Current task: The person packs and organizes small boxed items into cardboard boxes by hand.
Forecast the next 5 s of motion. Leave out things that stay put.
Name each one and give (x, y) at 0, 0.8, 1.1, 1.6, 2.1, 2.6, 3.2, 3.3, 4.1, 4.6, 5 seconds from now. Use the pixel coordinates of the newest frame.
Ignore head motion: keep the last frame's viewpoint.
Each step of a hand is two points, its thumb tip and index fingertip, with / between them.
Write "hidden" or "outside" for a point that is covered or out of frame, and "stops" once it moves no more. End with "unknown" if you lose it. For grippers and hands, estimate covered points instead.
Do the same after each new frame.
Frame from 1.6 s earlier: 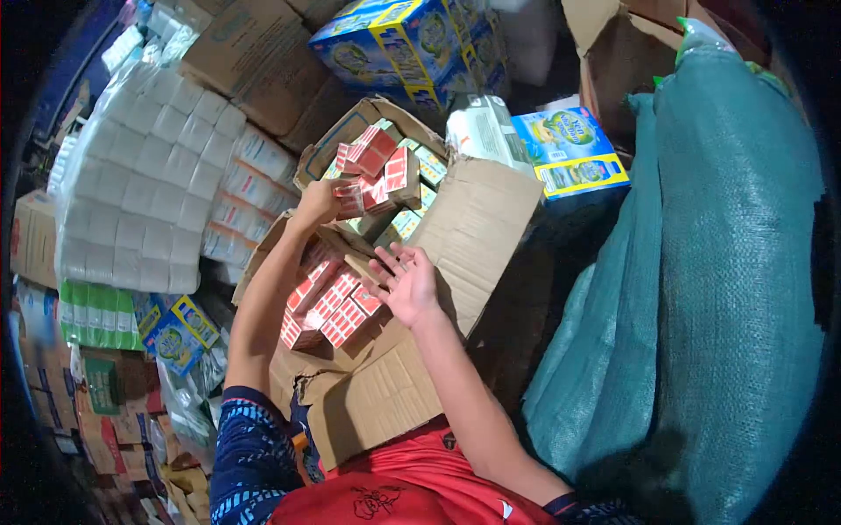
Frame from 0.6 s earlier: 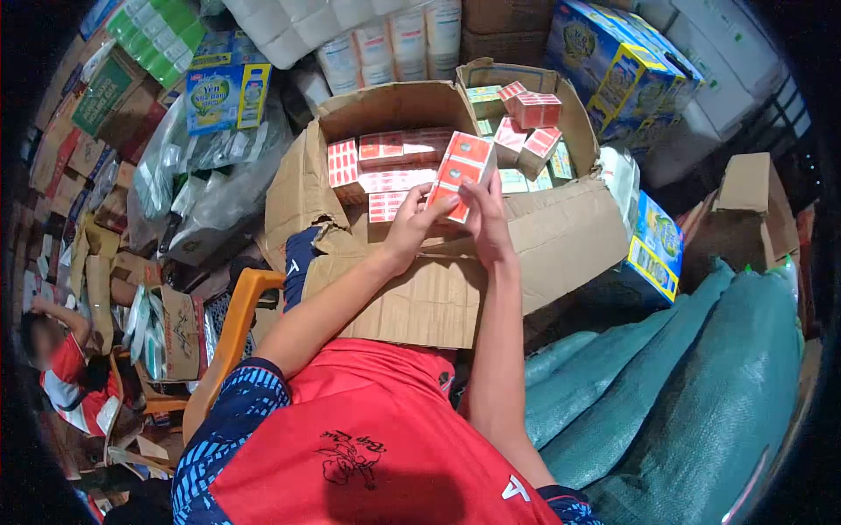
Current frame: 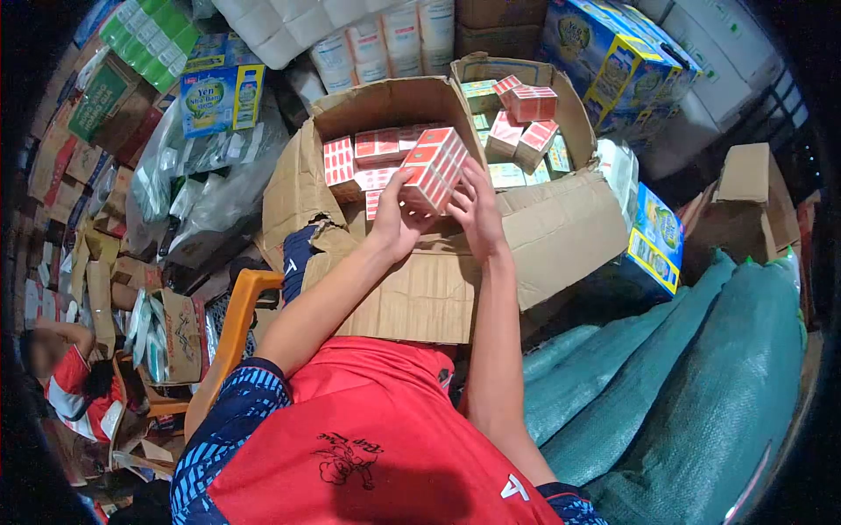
red and white pack of small boxes: (432, 171) (383, 156) (375, 166) (400, 156) (405, 166) (413, 174) (395, 165) (380, 165) stops
left hand: (406, 172)/(422, 175) (376, 169)/(381, 171) (379, 158)/(403, 178) (414, 160)/(382, 155) (431, 170)/(438, 176) (443, 190)/(453, 210) (457, 178)/(428, 163) (440, 169)/(417, 163) (436, 185)/(413, 176) (435, 195)/(436, 193) (433, 201)/(435, 198)
right hand: (473, 170)/(465, 161) (472, 173)/(467, 164) (473, 173)/(469, 165) (474, 172)/(468, 163) (489, 171)/(474, 161) (488, 170)/(475, 161) (489, 169)/(476, 162) (489, 169)/(477, 161) (536, 172)/(508, 156) (547, 135)/(547, 142) (538, 168)/(543, 176)

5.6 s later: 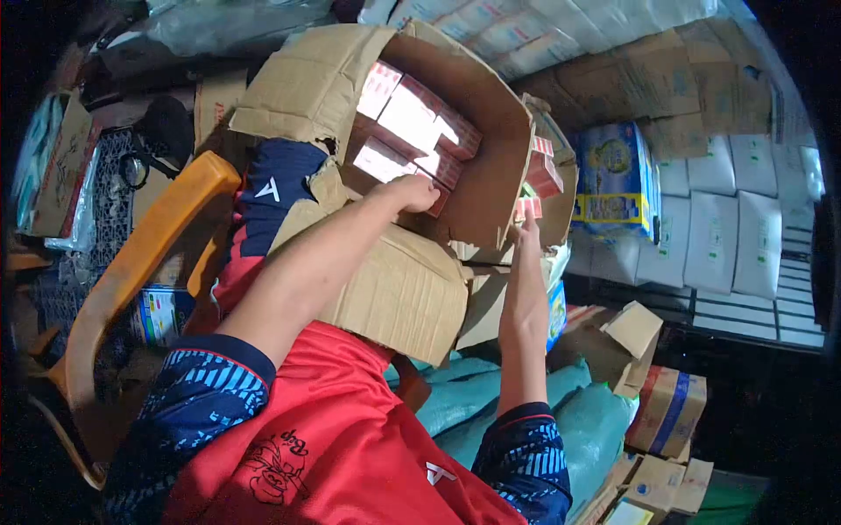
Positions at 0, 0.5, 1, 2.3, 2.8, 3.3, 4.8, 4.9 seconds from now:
red and white pack of small boxes: (527, 209) (536, 215) (520, 188) (473, 206) (441, 183) (450, 174) (454, 158) (454, 158)
left hand: (437, 193)/(429, 194) (439, 193)/(431, 198) (443, 140)/(449, 156) (441, 158)/(441, 162) (412, 155)/(409, 159) (416, 175)/(422, 162) (408, 186)/(404, 190) (413, 187)/(406, 190)
right hand: (525, 209)/(521, 209) (525, 218)/(526, 207) (510, 196)/(510, 182) (477, 217)/(456, 189) (459, 186)/(432, 171) (445, 179)/(439, 173) (584, 213)/(590, 192) (571, 206)/(572, 196)

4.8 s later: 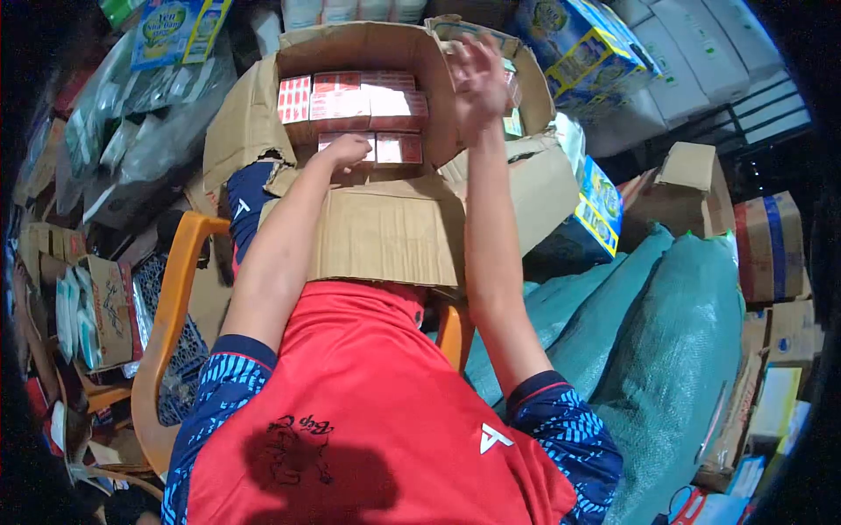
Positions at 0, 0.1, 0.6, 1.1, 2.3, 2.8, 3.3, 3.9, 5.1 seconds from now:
red and white pack of small boxes: (501, 87) (501, 87) (501, 87) (503, 88) (495, 89) (517, 89) (402, 135) (412, 145) (391, 136)
red and white pack of small boxes: (466, 87) (466, 87) hidden hidden hidden (488, 94) (376, 97) (335, 111) (332, 119)
left hand: (368, 149)/(369, 155) (370, 146)/(370, 153) (379, 141)/(376, 139) (378, 137)/(377, 139) (371, 139)/(370, 139) (382, 132)/(381, 135) (340, 75)/(388, 92) (303, 92)/(338, 99) (305, 96)/(335, 104)
right hand: (487, 50)/(484, 32) (506, 66)/(503, 58) (464, 80)/(521, 76) (460, 87)/(502, 73) (458, 102)/(481, 73) (494, 93)/(525, 87) (412, 108)/(408, 72) (432, 133)/(417, 131) (410, 132)/(394, 123)

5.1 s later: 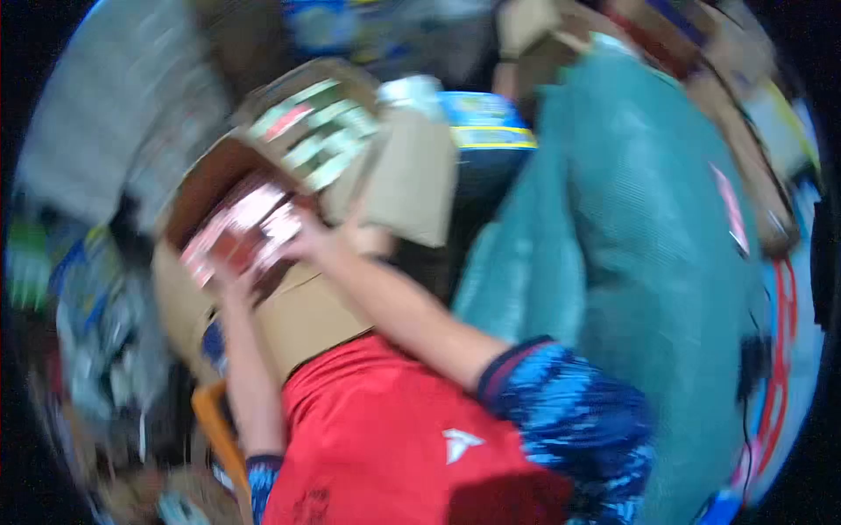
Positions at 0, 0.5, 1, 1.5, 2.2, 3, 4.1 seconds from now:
red and white pack of small boxes: (236, 247) (258, 236) (265, 246) (265, 254) (256, 258) (257, 249) (260, 249)
left hand: (202, 251)/(226, 237) (229, 226)/(250, 225) (239, 231)/(271, 234) (241, 241)/(262, 246) (236, 253)/(238, 261) (251, 261)/(254, 264) (227, 258)/(233, 249)
right hand: (287, 210)/(273, 214) (270, 204)/(266, 220) (259, 219)/(259, 229) (255, 233)/(262, 238) (262, 248)/(262, 250) (286, 220)/(289, 232) (250, 183)/(236, 195)

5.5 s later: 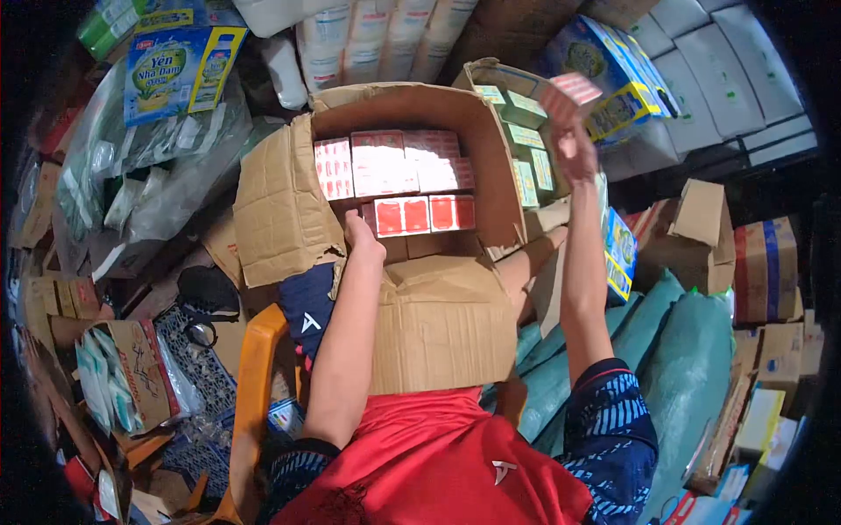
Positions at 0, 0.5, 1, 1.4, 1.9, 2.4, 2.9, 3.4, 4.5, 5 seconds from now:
red and white pack of small boxes: (402, 217) (402, 217) (402, 217) (402, 217) (402, 217) (404, 219) (427, 231) (440, 223) (526, 198) (526, 198)
red and white pack of small boxes: (569, 96) (474, 118) (427, 141) (440, 142) stops
left hand: (353, 207)/(365, 201) (355, 205)/(364, 194) (355, 204)/(360, 196) (362, 201)/(375, 187) (360, 202)/(370, 196) (375, 193)/(379, 200) (406, 225)/(399, 236) (399, 191)/(425, 194) (367, 195)/(363, 194) (370, 195)/(364, 196)
right hand: (577, 123)/(568, 114) (484, 162)/(503, 100) (442, 145)/(432, 120) (436, 163)/(455, 133) (467, 228)/(466, 228) (481, 212)/(467, 207) (458, 218)/(440, 215) (473, 224)/(449, 218) (527, 226)/(522, 222) (526, 229)/(521, 227)

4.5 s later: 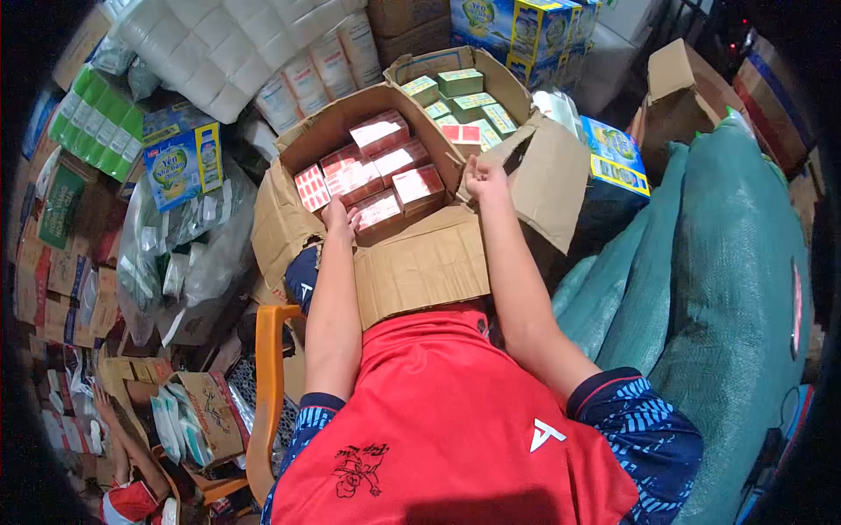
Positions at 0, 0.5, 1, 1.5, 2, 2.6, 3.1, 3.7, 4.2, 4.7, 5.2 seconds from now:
red and white pack of small boxes: (353, 180) (355, 180) (358, 187) (359, 191) (364, 198) (363, 199) (350, 176) (413, 158) (507, 132) (480, 126) hidden
left hand: (337, 194)/(340, 198) (336, 191)/(340, 198) (341, 188)/(345, 194) (339, 188)/(342, 198) (343, 194)/(345, 197) (348, 196)/(351, 200) (323, 179)/(330, 177) (339, 183)/(338, 184) (344, 179)/(319, 190) (355, 195)/(325, 199) (344, 190)/(308, 201)
right hand: (482, 160)/(478, 160) (483, 163)/(480, 165) (488, 160)/(482, 160) (490, 154)/(484, 153) (565, 96)/(557, 92) (644, 150)/(636, 149) (434, 126)/(431, 118) (421, 162)/(405, 164) (494, 128)/(494, 126) (505, 118)/(491, 110) (494, 122)/(482, 115)

